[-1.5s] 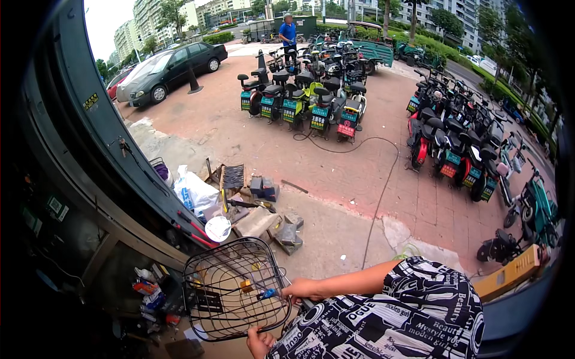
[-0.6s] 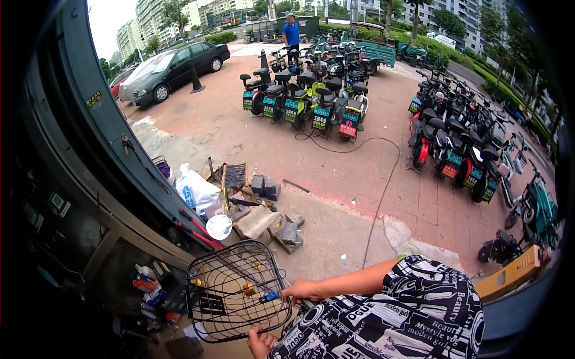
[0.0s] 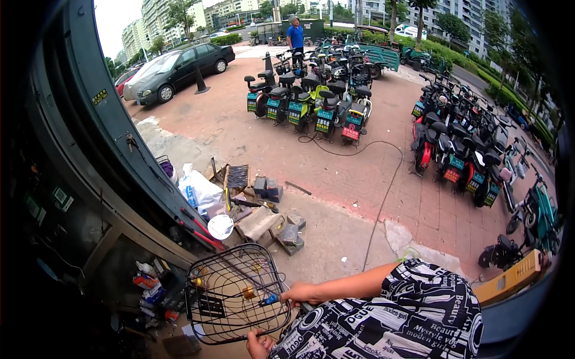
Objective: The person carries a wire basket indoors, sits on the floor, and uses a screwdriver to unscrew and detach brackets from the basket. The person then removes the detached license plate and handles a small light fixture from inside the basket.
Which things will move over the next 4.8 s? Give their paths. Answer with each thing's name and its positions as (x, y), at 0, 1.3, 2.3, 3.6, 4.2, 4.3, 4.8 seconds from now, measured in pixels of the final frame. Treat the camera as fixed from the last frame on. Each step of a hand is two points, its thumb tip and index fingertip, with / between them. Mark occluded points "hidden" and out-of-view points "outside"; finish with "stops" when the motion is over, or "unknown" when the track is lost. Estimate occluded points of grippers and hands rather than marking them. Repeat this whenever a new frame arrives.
black wire basket with lid: (237, 293) (238, 299) (240, 305) (240, 322) (241, 316) (242, 317) (245, 321)
black-handled screwdriver: (305, 306) (308, 309) (309, 309) (301, 321) (306, 320) stops
left hand: (252, 328)/(260, 328) (257, 334)/(265, 336) (259, 336)/(266, 341) (258, 350)/(267, 352) (257, 346)/(270, 352) (258, 346)/(270, 353) (266, 349)/(271, 345)
right hand: (278, 298)/(285, 305) (279, 302)/(288, 308) (282, 305)/(288, 310) (276, 320)/(283, 324) (279, 316)/(286, 321) (281, 317)/(287, 321) (284, 321)/(290, 325)

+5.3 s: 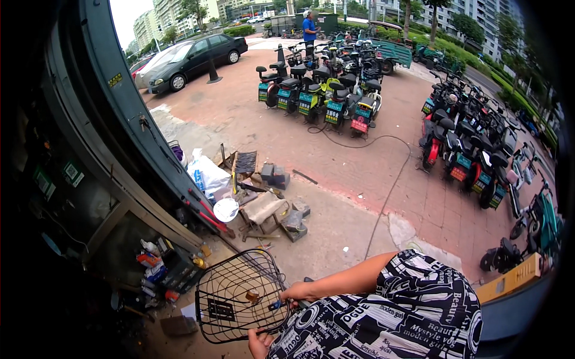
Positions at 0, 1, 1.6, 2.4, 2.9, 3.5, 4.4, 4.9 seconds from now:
black wire basket with lid: (242, 296) (234, 304) (219, 337) outside hidden hidden hidden hidden
black-handled screwdriver: (303, 303) hidden (282, 319) hidden hidden hidden hidden hidden
left hand: (257, 327)/(263, 326) (253, 333)/(260, 336) (251, 358)/outside outside unknown
right hand: (278, 299)/(284, 304) (270, 305)/(277, 309) (258, 324)/(263, 327) outside outside unknown

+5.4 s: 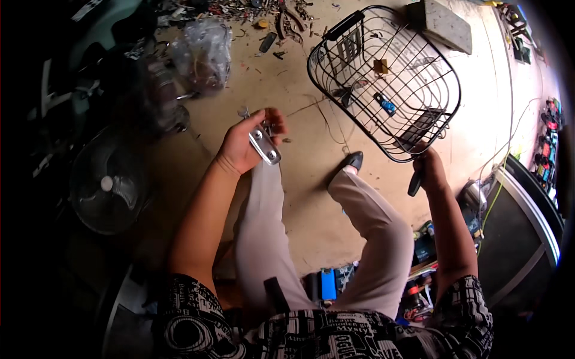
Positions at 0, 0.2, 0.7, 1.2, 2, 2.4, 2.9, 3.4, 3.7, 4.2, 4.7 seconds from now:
black wire basket with lid: (385, 83) (387, 75) (391, 73) (386, 75) (388, 67) (400, 83) (388, 86) (380, 64) (376, 64) (388, 76) (386, 72)
black-handled screwdriver: (416, 179) (413, 159) (405, 154) (405, 157) (414, 150) (428, 158) (442, 139) (415, 161) (425, 148) (399, 96) (396, 91)
blue and silver bracket plate with screws and small wrench: (265, 144) (275, 114) (283, 97) (277, 88) (276, 84) stops
left hand: (263, 114)/(277, 117) (277, 95)/(296, 86) (286, 82)/(301, 82) (286, 80)/(284, 79) (294, 86)/(297, 80) (346, 99)/(349, 93) outside/(356, 3) (284, 0)/(292, 7) (280, 10)/(291, 19) (356, 60)/(350, 49) (351, 61)/(351, 49)
right hand: (422, 146)/(417, 149) (418, 130)/(415, 133) (410, 129)/(409, 126) (412, 130)/(408, 126) (419, 124)/(417, 127) (441, 136)/(435, 138) (457, 102)/(448, 95) (426, 147)/(424, 138) (430, 141)/(428, 134) (401, 100)/(403, 102) (397, 93)/(399, 97)

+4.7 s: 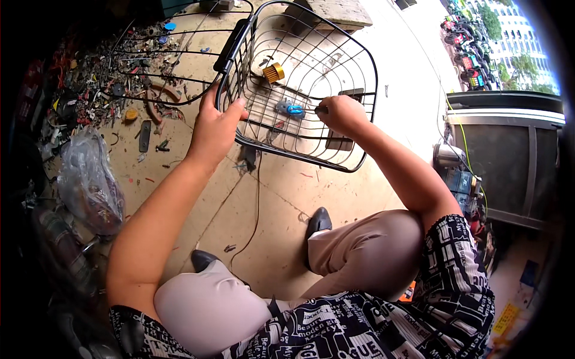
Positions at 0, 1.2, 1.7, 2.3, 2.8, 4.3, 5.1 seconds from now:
black wire basket with lid: (296, 88) (296, 88) (297, 90) (297, 89) (298, 95) (275, 85) (274, 93)
left hand: (241, 99)/(236, 84) (241, 104)/(233, 82) (235, 112)/(229, 85) (230, 114)/(226, 82) (226, 122)/(226, 91) (252, 145)/(266, 144) (248, 138)/(254, 133)
right hand: (321, 112)/(326, 115) (319, 112)/(326, 118) (319, 104)/(323, 111) (310, 95)/(322, 108) (312, 105)/(321, 102) (318, 103)/(321, 93) (322, 108)/(325, 100)

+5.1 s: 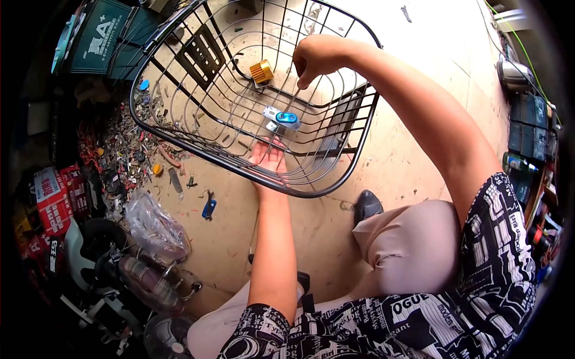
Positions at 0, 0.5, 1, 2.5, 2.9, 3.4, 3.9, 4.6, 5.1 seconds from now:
black wire basket with lid: (259, 92) (272, 89) (277, 86) (287, 88) (288, 84) (286, 86) (288, 84) (284, 79) (285, 84)
black-handled screwdriver: (299, 83) (299, 96) (300, 93) (296, 94) (292, 90) (295, 93) (292, 93) (290, 92) (291, 97)
left hand: (254, 147)/(260, 139) (258, 140)/(265, 135) (257, 137)/(273, 131) (263, 130)/(270, 131) (270, 131)/(269, 127) (266, 133)/(266, 132) (269, 131)/(268, 129) (259, 128)/(271, 126) (263, 131)/(271, 133)
right hand: (304, 86)/(306, 75) (300, 96)/(305, 85) (302, 99)/(307, 85) (293, 86)/(307, 81) (285, 78)/(300, 81) (288, 81)/(313, 81) (283, 82)/(293, 82) (288, 88)/(296, 83) (291, 96)/(296, 86)

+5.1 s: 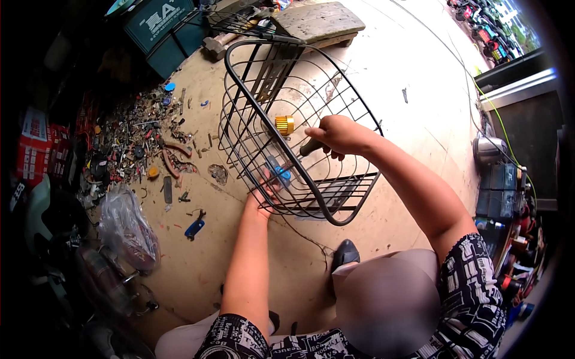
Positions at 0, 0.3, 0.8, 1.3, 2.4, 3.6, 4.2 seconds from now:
right hand: (311, 146)/(316, 139) (309, 145)/(323, 141) (305, 132)/(320, 138) (308, 134)/(330, 138) (308, 137)/(321, 131) (319, 148)/(326, 142) (316, 139)/(325, 140)

